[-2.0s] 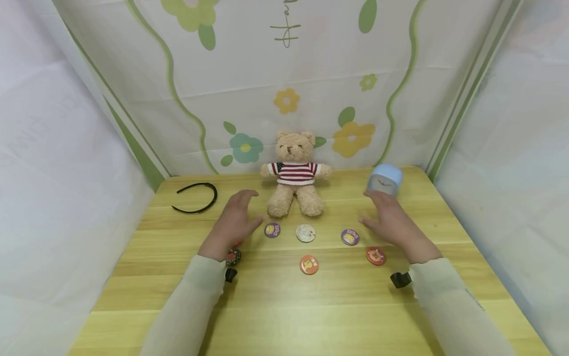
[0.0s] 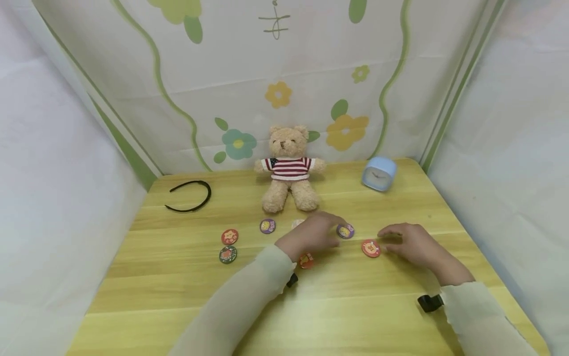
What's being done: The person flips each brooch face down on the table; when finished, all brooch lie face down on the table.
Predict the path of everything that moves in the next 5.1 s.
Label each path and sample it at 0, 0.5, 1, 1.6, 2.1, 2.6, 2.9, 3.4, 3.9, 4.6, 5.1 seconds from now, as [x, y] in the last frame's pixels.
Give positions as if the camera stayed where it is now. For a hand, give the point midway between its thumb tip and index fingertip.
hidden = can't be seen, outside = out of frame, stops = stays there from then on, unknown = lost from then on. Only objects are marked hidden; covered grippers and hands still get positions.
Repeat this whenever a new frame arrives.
red brooch with cartoon animal: [371, 249] [371, 249] [371, 249] [370, 247] [370, 248] [374, 241] [374, 238] [376, 241] [382, 243] stops
left hand: [344, 236] [357, 240] [362, 244] [365, 247] [368, 249] [371, 242] [373, 235] [374, 241] [381, 245] [370, 234] [343, 228]

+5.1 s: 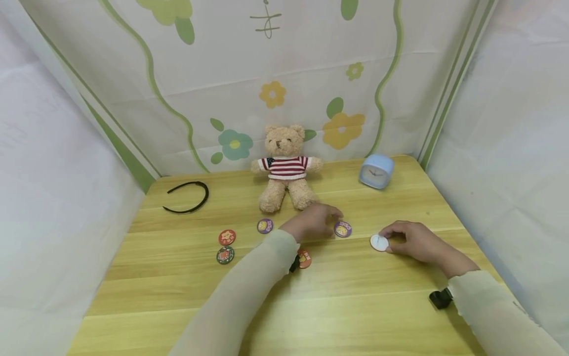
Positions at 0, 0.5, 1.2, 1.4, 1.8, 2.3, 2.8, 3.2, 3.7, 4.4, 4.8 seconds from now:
purple brooch with yellow cartoon: [343, 229] [345, 234] [349, 245] [349, 245] [349, 247] [348, 241] [348, 238] [350, 243] stops
left hand: [340, 227] [343, 233] [348, 244] [348, 245] [347, 246] [346, 243] [347, 236] [347, 244] [348, 246] [321, 249] [303, 260]
right hand: [385, 243] [385, 243] [383, 242] [375, 244] [354, 250] [355, 243] [357, 239] [355, 244] stops

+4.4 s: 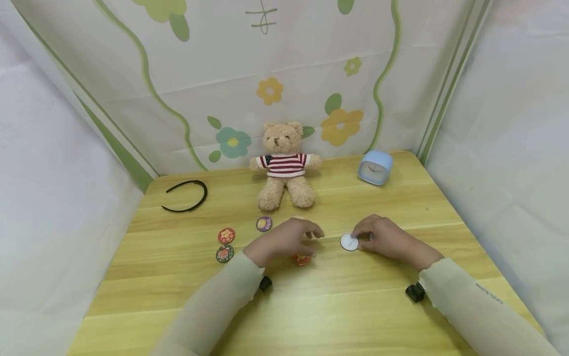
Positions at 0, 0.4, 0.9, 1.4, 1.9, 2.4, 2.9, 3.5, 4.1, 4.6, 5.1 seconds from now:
orange brooch: [303, 258] [303, 257] [313, 251] [322, 246] [322, 247] [322, 244] [321, 240] [322, 246] stops
left hand: [321, 247] [302, 257] [313, 253] [322, 249] [321, 250] [321, 246] [320, 240] [321, 247] [321, 252] [305, 230] [298, 230]

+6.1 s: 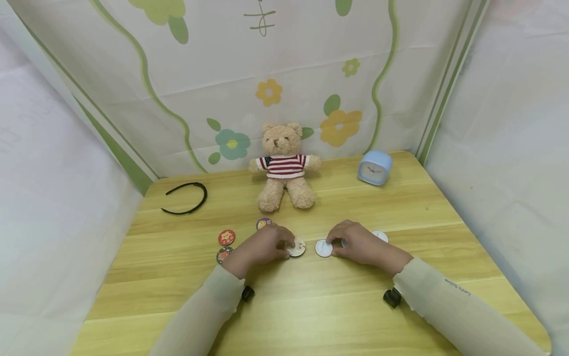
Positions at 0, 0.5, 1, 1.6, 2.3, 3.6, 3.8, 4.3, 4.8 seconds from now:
purple brooch with orange cartoon: [264, 224] [264, 224] [264, 224] [264, 224] [264, 224] [265, 225] [266, 226] [265, 242] [268, 248]
left hand: [292, 253] [292, 254] [293, 253] [292, 243] [296, 250] [264, 230] [265, 230] [265, 244] [267, 250]
right hand: [329, 250] [314, 251] [301, 253] [304, 242] [303, 250] [304, 252] [304, 252] [304, 252] [292, 247]

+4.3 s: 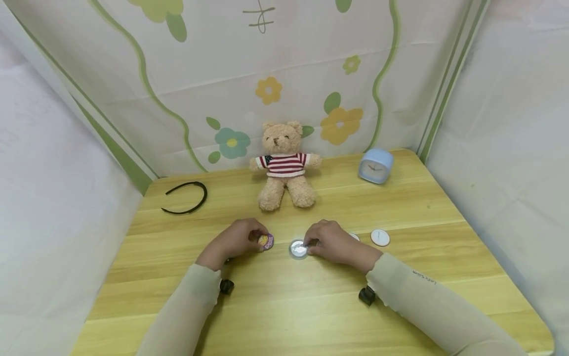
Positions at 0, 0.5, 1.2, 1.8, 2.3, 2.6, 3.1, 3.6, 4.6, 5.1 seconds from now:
purple brooch with orange cartoon: [266, 241] [268, 248] [269, 250] [268, 247] [269, 246] [269, 250] stops
dark green brooch: hidden hidden hidden hidden hidden hidden hidden hidden [229, 256] [241, 254]
left hand: [265, 244] [268, 250] [268, 251] [265, 250] [263, 245] [263, 250] [267, 253] [254, 250] [228, 258] [240, 257]
right hand: [305, 251] [293, 246] [273, 253] [271, 251] [274, 247] [273, 251] [273, 254] [274, 256] [274, 255] [269, 254]

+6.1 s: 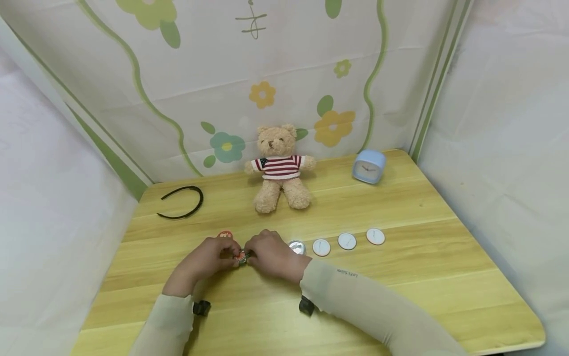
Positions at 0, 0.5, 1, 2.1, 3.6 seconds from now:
red brooch with star pattern: [225, 235] [225, 235] [225, 235] [225, 235] [219, 257]
left hand: [238, 263] [235, 253] [237, 256] [220, 237] [217, 260]

